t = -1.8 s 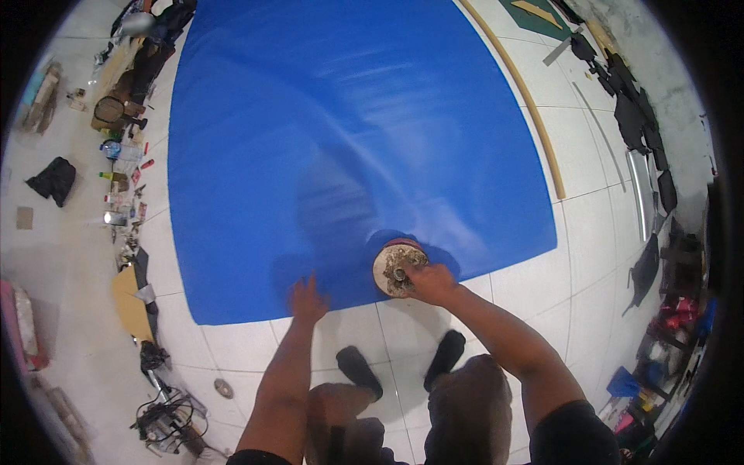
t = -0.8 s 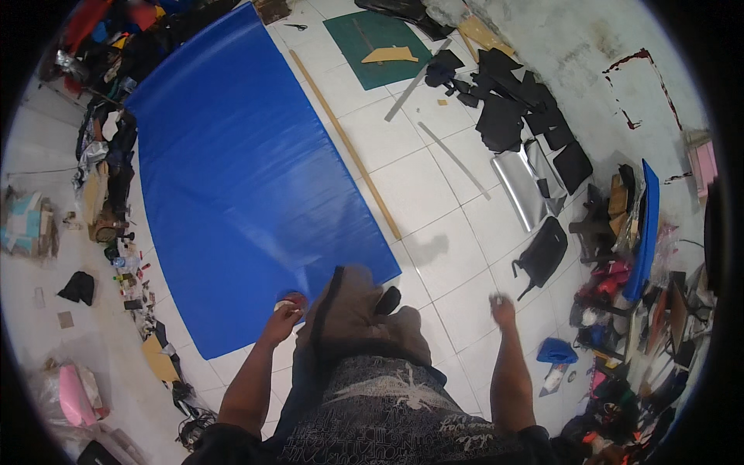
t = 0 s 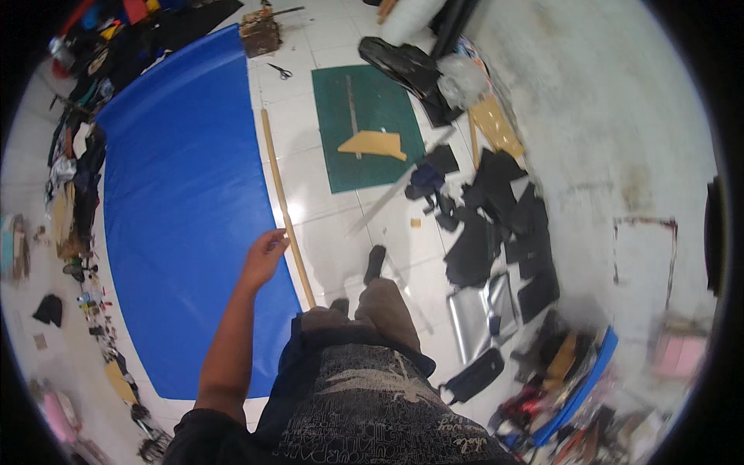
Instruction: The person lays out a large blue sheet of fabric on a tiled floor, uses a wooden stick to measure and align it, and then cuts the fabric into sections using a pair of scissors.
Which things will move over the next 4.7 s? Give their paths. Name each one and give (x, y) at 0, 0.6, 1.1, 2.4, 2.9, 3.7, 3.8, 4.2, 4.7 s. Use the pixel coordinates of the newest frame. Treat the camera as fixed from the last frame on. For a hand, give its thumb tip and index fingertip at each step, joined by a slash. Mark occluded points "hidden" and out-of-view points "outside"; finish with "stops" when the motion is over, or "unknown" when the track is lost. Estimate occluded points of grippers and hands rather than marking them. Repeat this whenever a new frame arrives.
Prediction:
large blue fabric sheet: (186, 215) (186, 215) (186, 215) (188, 155) (209, 176) (212, 178) (212, 180) (211, 193) (188, 212)
left hand: (285, 243)/(283, 235) (268, 277)/(270, 278) (232, 105)/(230, 112) (224, 138)/(220, 144) (220, 141)/(214, 154) (261, 185)/(253, 199) (262, 185)/(253, 198) (258, 180)/(252, 195) (271, 213)/(284, 222)
right hand: (413, 387)/(416, 385) (401, 124)/(404, 118) (269, 53)/(268, 53) (229, 84)/(234, 85) (220, 94)/(222, 94) (238, 85)/(242, 85) (239, 83)/(243, 84) (236, 91)/(232, 87) (267, 144)/(260, 152)

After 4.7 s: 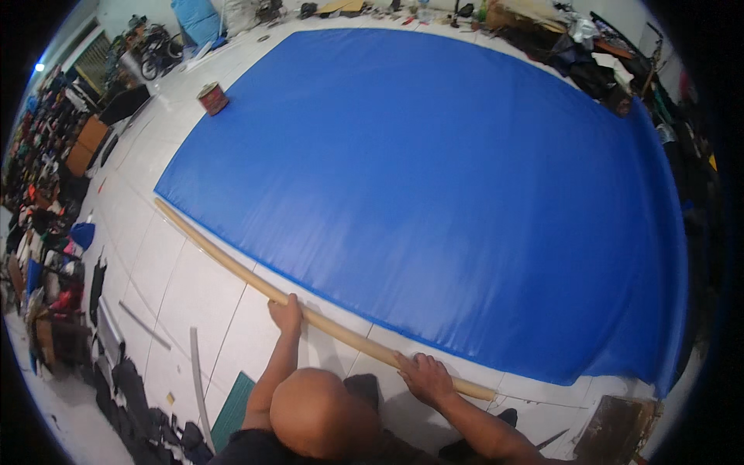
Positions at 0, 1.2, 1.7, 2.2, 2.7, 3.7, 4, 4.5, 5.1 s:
long wooden stick: (305, 313) (547, 194) (549, 200) (318, 200) (363, 177) (323, 121) (402, 95) (526, 181) (522, 191)
left hand: (294, 290)/(276, 296) (319, 269)/(297, 259) (333, 271)/(305, 256) (339, 271)/(311, 257) (337, 265)/(310, 253) (329, 261)/(302, 246) (327, 261)/(302, 246) (312, 261)/(292, 246) (321, 278)/(298, 263)
right hand: (403, 373)/(400, 352) (543, 293)/(556, 281) (536, 305)/(551, 293) (403, 290)/(406, 265) (454, 289)/(460, 268) (399, 180)/(400, 161) (448, 165)/(455, 148) (540, 301)/(554, 286) (534, 325)/(549, 306)

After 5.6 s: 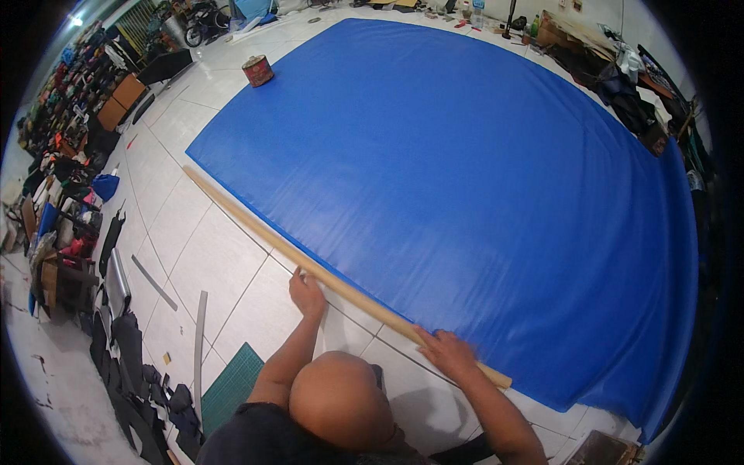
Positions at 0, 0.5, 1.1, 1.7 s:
large blue fabric sheet: (448, 186) (490, 247) (539, 252) (540, 212)
long wooden stick: (323, 277) (298, 306) (370, 325) (370, 325)
left hand: (314, 273)/(299, 267) (286, 273)/(255, 265) (471, 348)/(489, 333) (485, 379)/(496, 372)
right hand: (423, 353)/(419, 327) (493, 356)/(493, 336) (546, 388)/(562, 374) (531, 419)/(538, 418)

